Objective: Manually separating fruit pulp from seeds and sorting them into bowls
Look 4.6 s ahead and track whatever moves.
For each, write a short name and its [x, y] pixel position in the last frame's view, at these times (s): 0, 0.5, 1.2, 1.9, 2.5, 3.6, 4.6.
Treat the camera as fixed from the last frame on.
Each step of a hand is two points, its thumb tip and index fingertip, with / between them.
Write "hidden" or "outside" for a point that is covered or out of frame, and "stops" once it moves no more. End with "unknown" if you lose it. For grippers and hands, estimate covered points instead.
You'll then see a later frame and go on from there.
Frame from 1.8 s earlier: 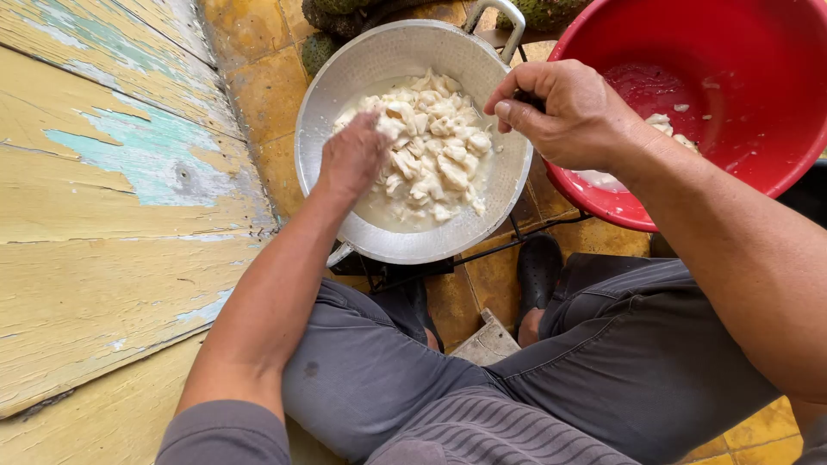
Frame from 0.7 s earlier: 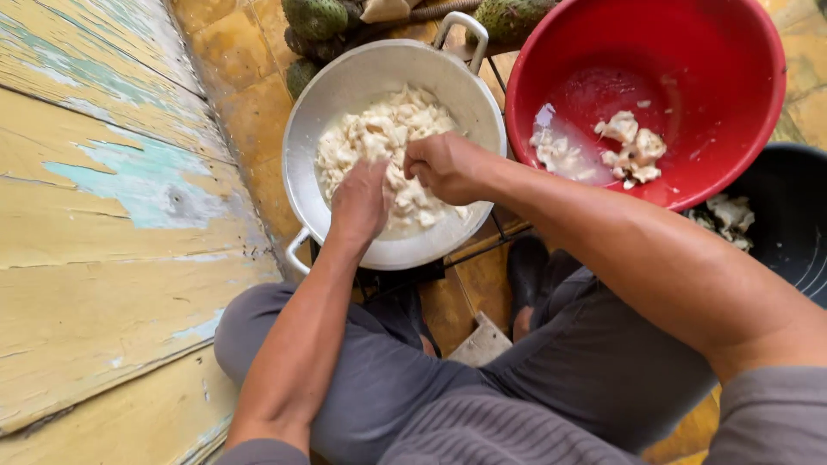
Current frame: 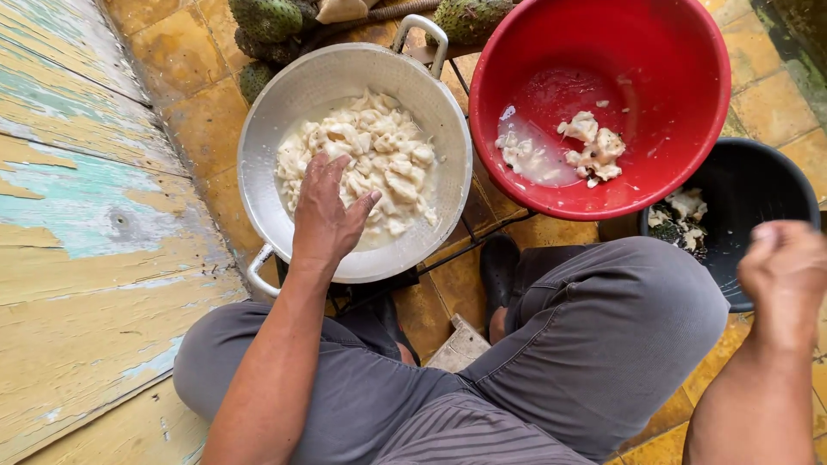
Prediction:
clump of white soursop pulp: [580, 125] [580, 125] [560, 132] [519, 161] [522, 164] [403, 161] [325, 198]
left hand: [375, 196]/[346, 161] [375, 196]/[348, 165] [374, 193]/[343, 164] [380, 195]/[350, 163] [378, 195]/[348, 163] [363, 164]/[425, 152] [330, 184]/[339, 164]
right hand: [772, 236]/[767, 235] [739, 152]/[735, 137] [579, 140]/[566, 121] [519, 166]/[511, 161] [520, 183]/[512, 175] [434, 162]/[415, 148] [361, 162]/[360, 160]

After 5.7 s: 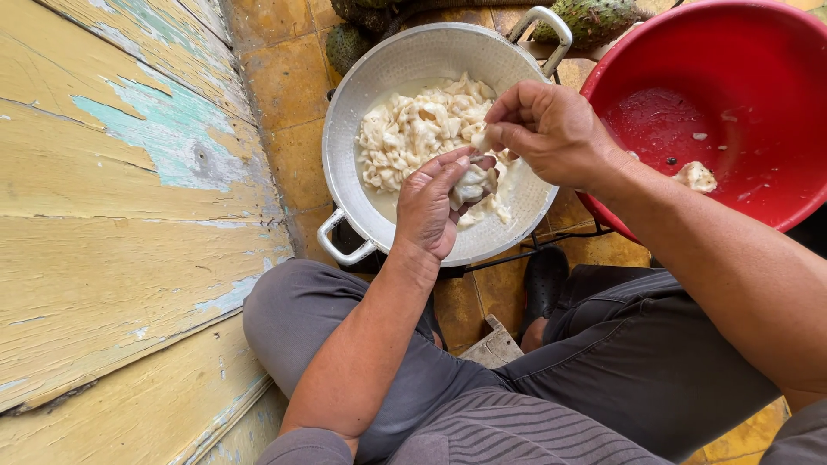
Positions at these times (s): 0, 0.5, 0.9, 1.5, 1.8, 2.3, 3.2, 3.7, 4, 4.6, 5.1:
clump of white soursop pulp: [473, 183] [465, 178] [466, 177] [457, 175] [461, 177] [459, 170] [448, 164] [433, 159] [428, 157] [434, 153] [440, 157]
left hand: [462, 163]/[471, 148] [450, 158]/[458, 141] [452, 150]/[453, 144] [427, 138]/[460, 141] [417, 137]/[464, 136] [439, 144]/[460, 131] [427, 141]/[440, 133] [407, 135]/[421, 133] [403, 136]/[417, 133] [426, 151]/[417, 135] [431, 155]/[423, 140]
right hand: [495, 138]/[493, 124] [492, 133]/[479, 129] [474, 148]/[469, 140] [495, 138]/[485, 128] [480, 130]/[481, 124] [498, 115]/[493, 109] [493, 109]/[489, 105] [483, 145]/[480, 133] [490, 144]/[486, 141] [489, 147]/[489, 136] [499, 121]/[485, 122]

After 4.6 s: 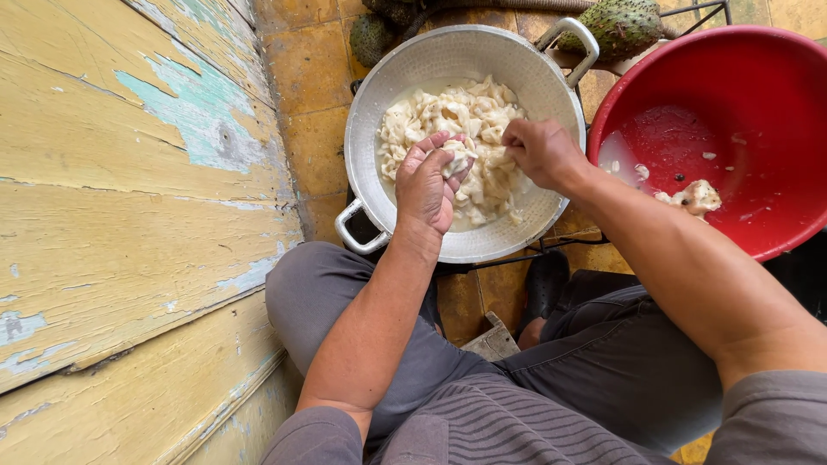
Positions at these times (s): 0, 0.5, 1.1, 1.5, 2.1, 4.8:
clump of white soursop pulp: [455, 156] [460, 160] [477, 173] [481, 177] [479, 181] [481, 149]
left hand: [448, 153]/[440, 138] [452, 158]/[444, 142] [473, 161]/[468, 146] [477, 162]/[476, 148] [476, 151]/[472, 158] [472, 162]/[465, 123]
right hand: [506, 153]/[507, 143] [519, 129]/[506, 130] [496, 146]/[492, 128] [494, 138]/[495, 134] [494, 141]/[485, 140] [770, 181]/[766, 176]

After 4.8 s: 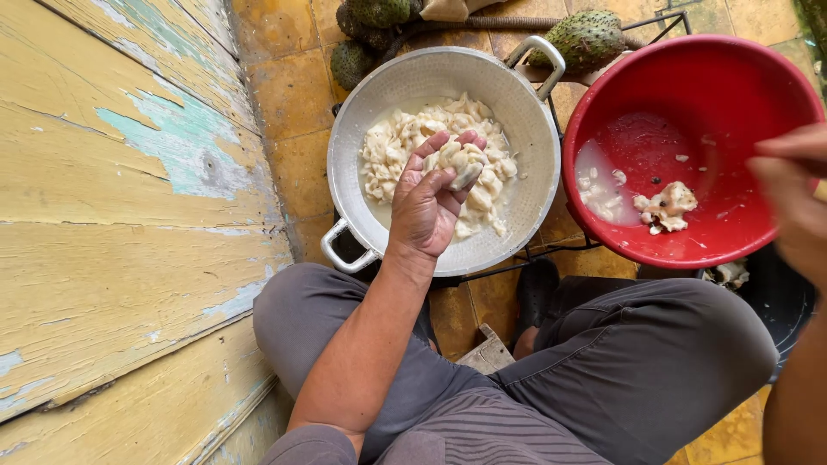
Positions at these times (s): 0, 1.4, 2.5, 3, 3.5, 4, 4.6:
left hand: [451, 176]/[442, 138] [447, 175]/[433, 152] [456, 180]/[438, 153] [450, 175]/[426, 153] [451, 172]/[424, 152] [460, 172]/[429, 152] [463, 174]/[434, 153]
right hand: [731, 181]/[727, 176] [494, 153]/[492, 134] [481, 159]/[483, 152] [490, 146]/[492, 139] [496, 142]/[493, 135] [472, 173]/[477, 160] [478, 168]/[478, 165]

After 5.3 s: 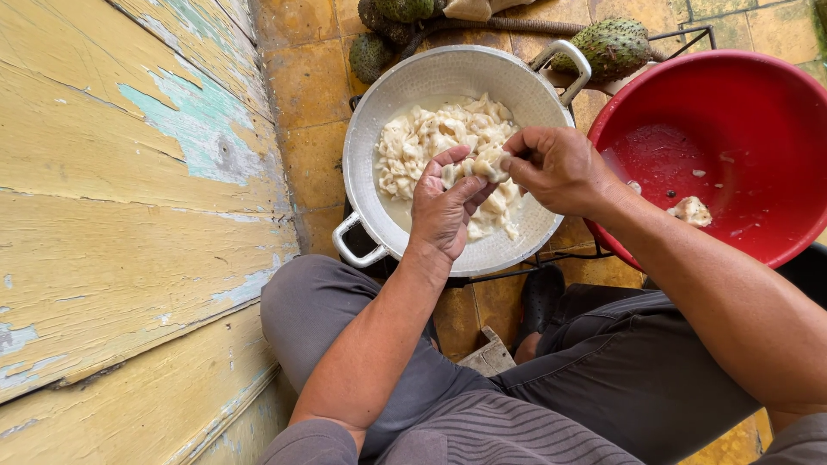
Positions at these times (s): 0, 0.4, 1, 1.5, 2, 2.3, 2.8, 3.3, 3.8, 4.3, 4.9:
clump of white soursop pulp: [478, 167] [474, 175] [472, 173] [473, 172] [465, 177] [466, 176] [467, 177] [471, 171] [474, 169] [459, 175] [459, 178]
left hand: [484, 178]/[463, 153] [486, 175]/[465, 154] [469, 167]/[458, 152] [469, 169]/[458, 153] [478, 172]/[465, 154] [477, 173]/[463, 157] [477, 174]/[463, 159] [472, 169]/[457, 154] [480, 170]/[457, 155] stops
right hand: [509, 165]/[506, 166] [511, 168]/[508, 167] [523, 160]/[519, 159] [510, 167]/[513, 155] [500, 173]/[499, 161] [504, 172]/[500, 165] [500, 175]/[501, 169] [517, 162]/[512, 154] [519, 151]/[508, 151] [495, 180]/[493, 168] [496, 179]/[499, 181]

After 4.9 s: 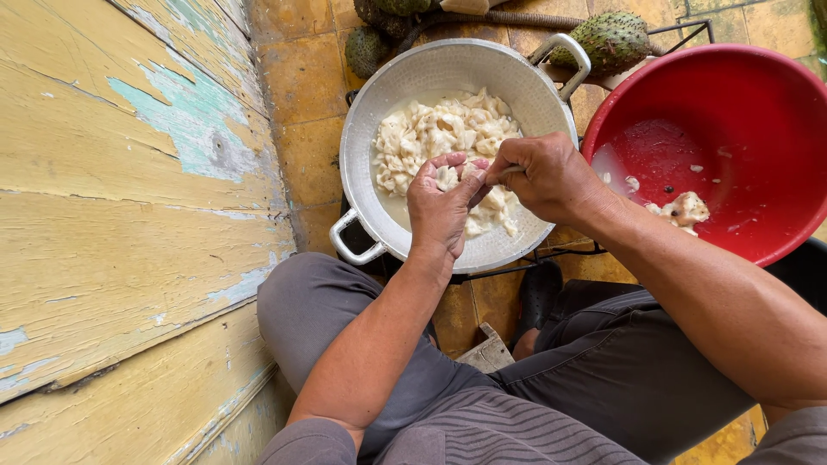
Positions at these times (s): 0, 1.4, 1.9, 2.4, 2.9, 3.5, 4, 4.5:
clump of white soursop pulp: [456, 176] [460, 178] [470, 172] [477, 180] [474, 170] stops
left hand: [480, 172]/[457, 160] [488, 177]/[466, 163] [474, 167]/[464, 158] [464, 167]/[473, 144] [448, 157]/[470, 133] [474, 169]/[466, 129] [466, 163]/[475, 133] [447, 153]/[478, 134]
right hand: [493, 177]/[496, 179] [499, 181]/[498, 174] [509, 167]/[505, 168] [508, 158]/[496, 148] [511, 147]/[512, 132] [487, 174]/[495, 167] [509, 153]/[510, 147] [484, 170]/[493, 164]

